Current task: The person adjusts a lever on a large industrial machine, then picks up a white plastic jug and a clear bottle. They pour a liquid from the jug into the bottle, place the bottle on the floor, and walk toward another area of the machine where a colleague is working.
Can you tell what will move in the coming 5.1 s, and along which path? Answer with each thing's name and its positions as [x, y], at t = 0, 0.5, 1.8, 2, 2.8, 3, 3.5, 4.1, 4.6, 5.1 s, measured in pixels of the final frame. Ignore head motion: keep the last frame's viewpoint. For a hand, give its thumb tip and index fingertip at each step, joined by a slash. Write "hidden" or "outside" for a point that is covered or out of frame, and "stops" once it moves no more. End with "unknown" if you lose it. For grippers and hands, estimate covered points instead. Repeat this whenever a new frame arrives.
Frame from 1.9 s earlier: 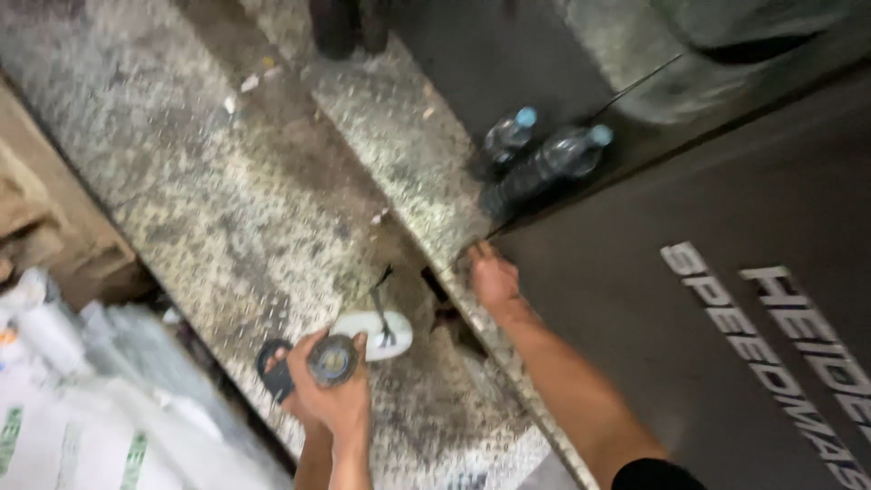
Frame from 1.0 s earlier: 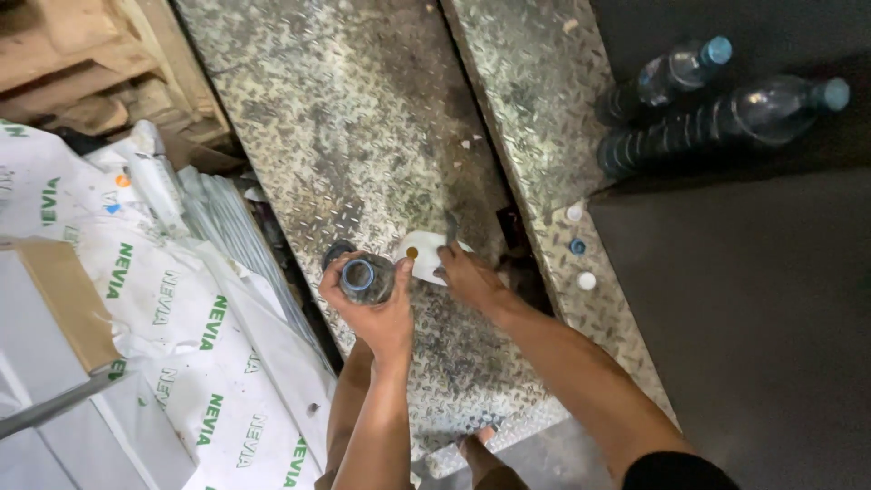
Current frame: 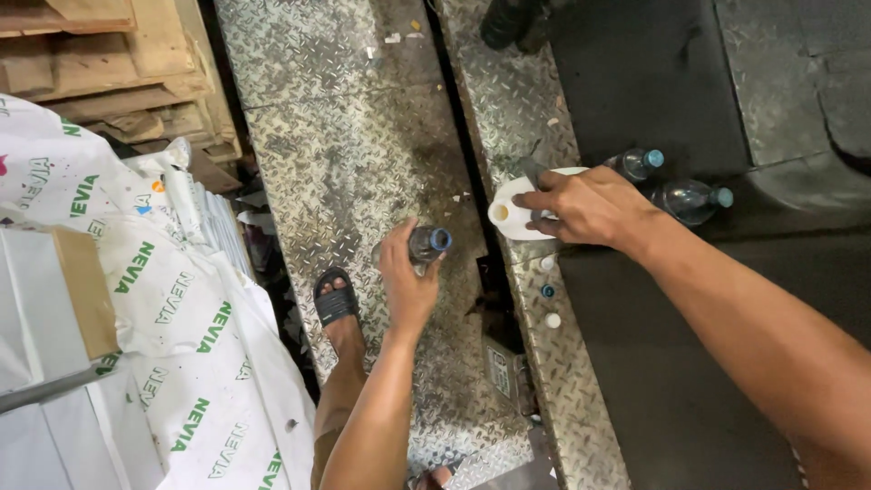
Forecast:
white plastic jug: [533, 207] [515, 206] [490, 210] [480, 216] [465, 217] [461, 216] [461, 218] [453, 218] stops
small clear bottle with blue neck ring: [423, 245] [428, 245] [402, 256] [400, 256] [387, 262] [383, 263] [377, 266] stops
left hand: [447, 253]/[413, 220] [442, 260]/[419, 218] [413, 273]/[398, 229] [415, 273]/[392, 232] [404, 273]/[388, 239] [404, 274]/[386, 240] [395, 277]/[382, 243] stops
right hand: [536, 226]/[515, 196] [519, 232]/[498, 208] [479, 243]/[460, 235] [472, 242]/[457, 235] [460, 248]/[447, 240] [457, 248]/[446, 241] [448, 252]/[443, 245] [441, 252]/[438, 248] stops

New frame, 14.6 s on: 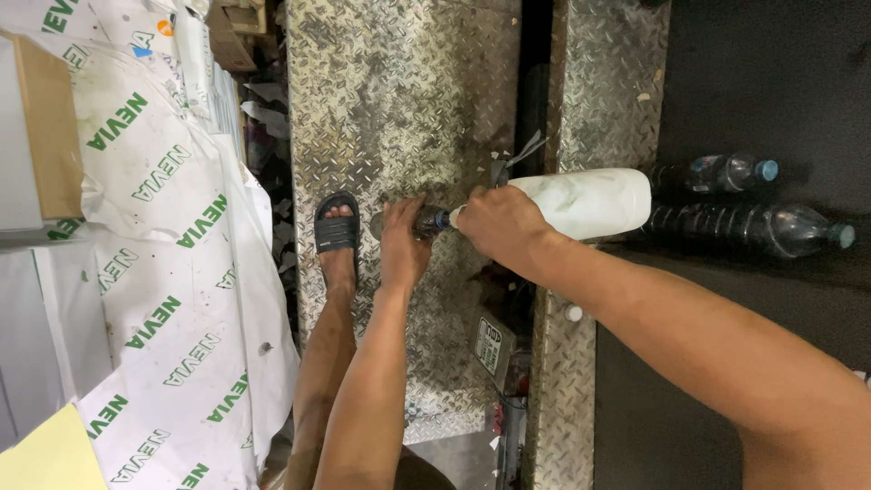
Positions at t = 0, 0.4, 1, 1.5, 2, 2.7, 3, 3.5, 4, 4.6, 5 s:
white plastic jug: [565, 206] [565, 205] [566, 205] [567, 205] [566, 204] [567, 203] [568, 203] [562, 211] [513, 248] [482, 267] [482, 278]
small clear bottle with blue neck ring: [415, 222] [415, 221] [416, 222] [416, 220] [416, 219] [415, 220] [418, 219] [469, 226] [429, 292] [443, 292] [450, 293]
left hand: [434, 232]/[425, 194] [431, 233]/[425, 193] [435, 232]/[424, 193] [437, 232]/[423, 193] [436, 231]/[422, 191] [436, 229]/[423, 192] [437, 229]/[425, 191] [489, 240]/[468, 195] [447, 300]/[424, 265] [462, 303]/[441, 266] [468, 305]/[450, 264]
right hand: [490, 228]/[489, 223] [489, 227]/[489, 223] [491, 228]/[492, 223] [488, 228]/[490, 221] [485, 228]/[487, 221] [486, 226]/[489, 221] [490, 226]/[490, 221] [568, 230]/[562, 190] [531, 258]/[547, 244] [482, 288]/[496, 271] [575, 274]/[587, 254]

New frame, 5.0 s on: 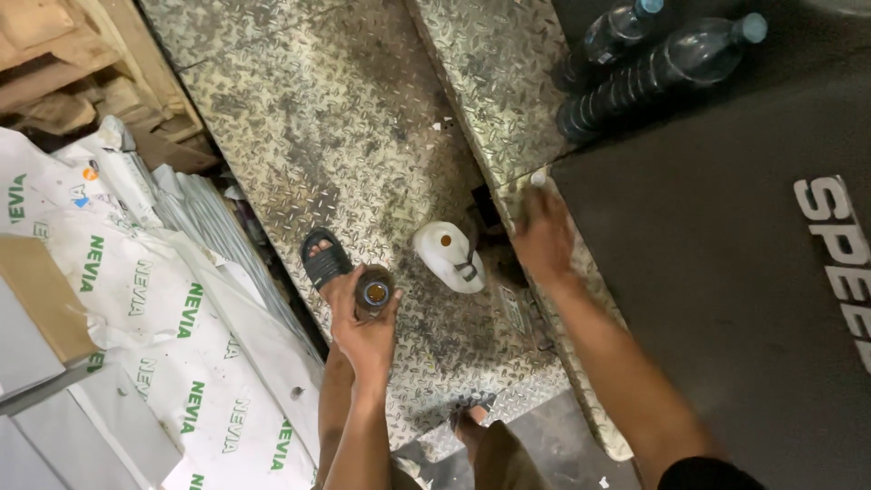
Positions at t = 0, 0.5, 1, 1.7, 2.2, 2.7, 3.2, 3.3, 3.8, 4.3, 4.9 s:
white plastic jug: [449, 257] [449, 257] [449, 257] [449, 257] [449, 257] [449, 257] [449, 257] [449, 257] [449, 257] [458, 237] [447, 169]
small clear bottle with blue neck ring: [374, 291] [382, 287] [379, 286] [379, 287] [382, 287] [387, 286] [393, 279] [393, 282] [396, 275] [394, 267] [402, 251]
small white inner plug: [539, 177] [465, 225] [457, 231] [444, 242] hidden hidden hidden hidden hidden hidden hidden
white screw cap: [556, 243] [556, 243] [556, 243] [554, 240] hidden hidden hidden hidden hidden [465, 213] hidden
left hand: [400, 293]/[361, 266] [409, 291]/[370, 263] [405, 289]/[367, 263] [407, 291]/[368, 261] [406, 291]/[370, 261] [405, 288]/[373, 261] [411, 289]/[379, 255] [412, 287]/[379, 255] [416, 284]/[382, 250] [419, 273]/[384, 243] [426, 259]/[392, 223]
right hand: [519, 213]/[524, 188] [466, 232]/[464, 220] [456, 244]/[447, 233] [555, 252]/[560, 238] [453, 246]/[443, 227] [436, 241]/[461, 237] [446, 243]/[455, 224] [454, 242]/[455, 228] [445, 240]/[469, 225] [468, 271]/[486, 259] [485, 175]/[494, 179]

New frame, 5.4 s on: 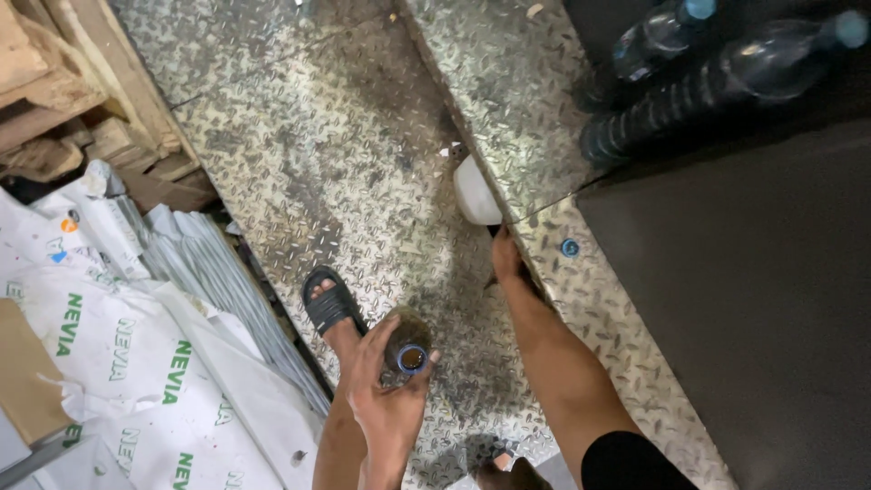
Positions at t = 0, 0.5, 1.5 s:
small clear bottle with blue neck ring: [406, 350] [406, 363] outside
blue bottle cap: [569, 248] [569, 248] [290, 281]
left hand: [435, 357]/[393, 318] [434, 367]/[396, 329] outside
right hand: [506, 228]/[513, 214] [469, 306]/[470, 285] outside

